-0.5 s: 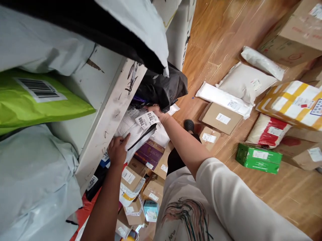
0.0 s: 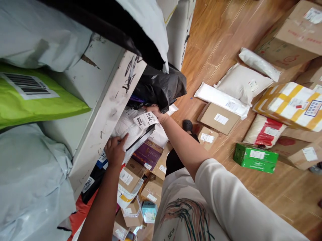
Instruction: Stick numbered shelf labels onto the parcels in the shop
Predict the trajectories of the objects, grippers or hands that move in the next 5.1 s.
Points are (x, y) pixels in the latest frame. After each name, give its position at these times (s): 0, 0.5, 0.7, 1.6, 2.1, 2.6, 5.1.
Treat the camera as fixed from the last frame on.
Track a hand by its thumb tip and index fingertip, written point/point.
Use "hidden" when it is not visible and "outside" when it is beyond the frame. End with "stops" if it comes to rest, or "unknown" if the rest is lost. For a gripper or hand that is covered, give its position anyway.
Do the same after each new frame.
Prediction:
strip of numbered labels: (149, 124) (145, 129) (144, 131) (129, 153) (133, 155) (149, 146) (136, 134)
white plastic mailer: (131, 130) (130, 132) (121, 140) hidden hidden (133, 143) hidden
left hand: (121, 143)/(127, 135) (122, 145)/(129, 134) (134, 139)/(136, 131) (122, 152)/(124, 149) (120, 144)/(122, 143) (134, 126)/(134, 113) unknown

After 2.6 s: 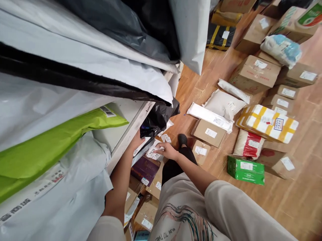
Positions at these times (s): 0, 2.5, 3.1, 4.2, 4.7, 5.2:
strip of numbered labels: (154, 151) (143, 142) (147, 141) (152, 134) (158, 138) (161, 139)
white plastic mailer: (141, 149) hidden (137, 144) stops
small black plastic mailer: hidden hidden hidden (148, 139) (149, 139) (153, 133)
right hand: (154, 154)/(155, 152) (139, 132)/(143, 137) (145, 140)/(149, 143) (149, 126)/(150, 125) (156, 130)/(159, 136) (163, 137)/(160, 139)

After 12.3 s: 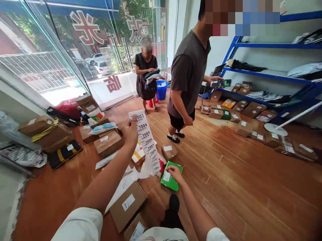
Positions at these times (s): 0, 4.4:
left hand: (136, 116)/(138, 121) (147, 70)/(144, 70)

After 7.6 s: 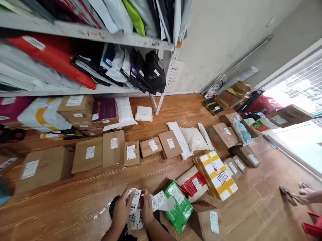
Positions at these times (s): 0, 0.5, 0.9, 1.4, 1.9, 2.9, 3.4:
strip of numbered labels: (137, 209) (152, 166) (157, 165) (158, 171) (155, 171) (155, 164) hidden
numbered label 7003: (135, 193) (154, 161) (158, 159) (165, 160) (171, 158) hidden hidden
left hand: (135, 192)/(135, 193) (154, 160)/(154, 162) (157, 159)/(159, 160) (160, 167)/(159, 168) (156, 166)/(155, 170) (155, 163)/(153, 164) unknown
right hand: (147, 192)/(138, 194) (154, 161)/(155, 161) (159, 158)/(159, 158) (166, 160)/(166, 160) (171, 156)/(173, 157) (158, 157)/(158, 158) (161, 146)/(160, 145)

